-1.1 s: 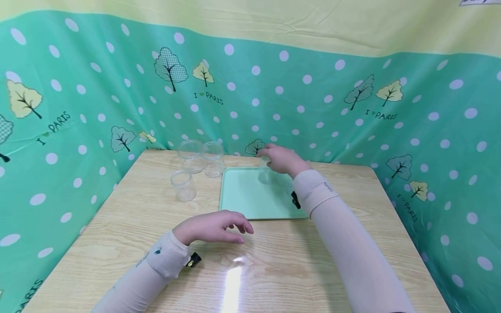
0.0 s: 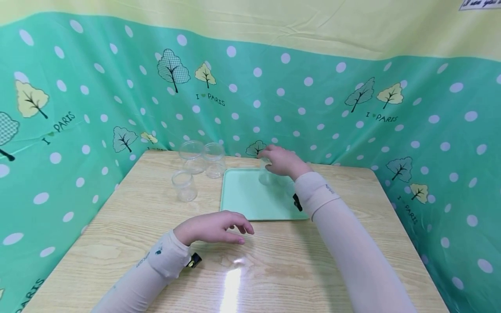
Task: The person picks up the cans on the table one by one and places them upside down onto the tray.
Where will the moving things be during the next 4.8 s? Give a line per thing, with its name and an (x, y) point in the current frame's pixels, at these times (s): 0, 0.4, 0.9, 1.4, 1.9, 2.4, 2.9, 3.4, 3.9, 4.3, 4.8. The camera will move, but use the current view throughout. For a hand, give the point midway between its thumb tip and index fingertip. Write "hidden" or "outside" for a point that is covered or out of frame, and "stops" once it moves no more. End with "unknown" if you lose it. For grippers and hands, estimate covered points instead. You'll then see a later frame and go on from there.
left hand: (245, 241) (245, 239) (246, 239) (245, 232) (243, 226) stops
right hand: (258, 163) (257, 162) (260, 160) (260, 164) (261, 175) (261, 190) (262, 202) (264, 209) (264, 214) (263, 216) (262, 219)

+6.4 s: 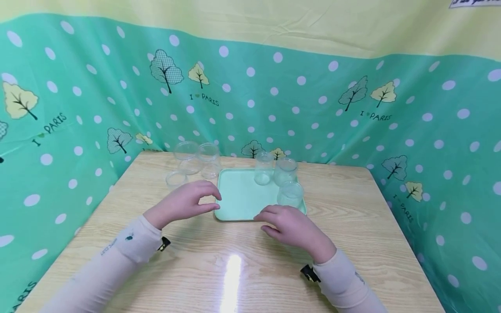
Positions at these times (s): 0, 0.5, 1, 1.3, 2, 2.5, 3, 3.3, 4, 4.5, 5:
clear plastic can: (177, 182) (177, 182) (177, 182) (177, 182) (177, 182) (182, 187) (183, 187) (180, 187) (190, 182) (198, 178) (212, 177)
left hand: (216, 206) (205, 190) (197, 182) (191, 180) (184, 181) (181, 183) (180, 185) (174, 182) (179, 178) (185, 179) (198, 177)

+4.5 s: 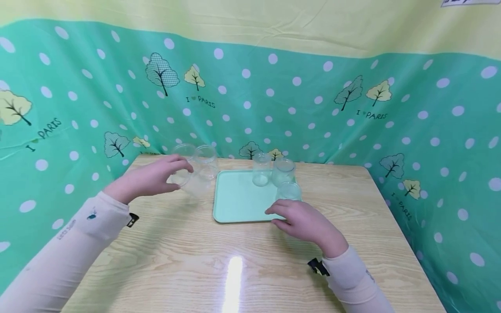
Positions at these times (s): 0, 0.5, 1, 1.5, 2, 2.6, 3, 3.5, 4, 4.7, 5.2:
clear plastic can: (193, 180) (207, 178) (213, 178) (219, 181) (227, 183) (232, 189) (234, 192) (235, 194) (238, 197) (245, 200) (247, 200)
left hand: (182, 181) (195, 179) (199, 179) (204, 182) (210, 186) (214, 192) (216, 194) (216, 196) (220, 199) (226, 202) (226, 204)
right hand: (267, 220) (268, 219) (270, 214) (272, 210) (273, 207) (273, 204) (271, 202) (269, 201) (265, 203) (262, 205) (261, 206)

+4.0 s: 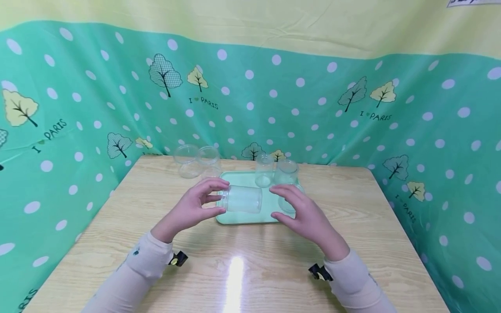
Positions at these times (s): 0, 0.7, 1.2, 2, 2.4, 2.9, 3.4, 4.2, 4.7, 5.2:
clear plastic can: (242, 199) (249, 202) (250, 202) (251, 202) (251, 202) (251, 202) (253, 200) (259, 192) (262, 190) (263, 186)
left hand: (224, 201) (229, 204) (230, 205) (231, 206) (231, 205) (231, 205) (229, 203) (228, 209) (232, 221) (235, 226)

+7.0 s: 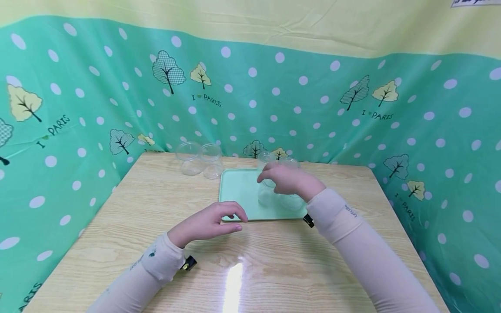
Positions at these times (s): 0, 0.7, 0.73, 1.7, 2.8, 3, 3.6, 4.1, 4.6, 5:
right hand: (265, 188) (266, 190) (266, 190) (264, 192) (264, 191) (264, 191) (259, 193) (259, 196) (258, 205) (258, 207)

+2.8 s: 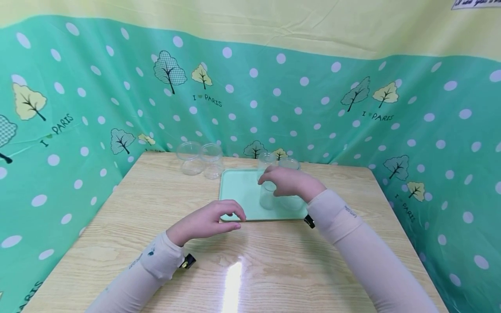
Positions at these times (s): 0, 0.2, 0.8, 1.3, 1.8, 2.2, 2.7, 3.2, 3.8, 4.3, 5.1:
left hand: (239, 227) (239, 227) (238, 226) (238, 224) (238, 222) (237, 221) (236, 219) (237, 223) (236, 221) (235, 220) (234, 215)
right hand: (264, 191) (264, 191) (259, 193) (259, 196) (259, 205) (259, 207) (258, 211) (259, 213) (259, 215) stops

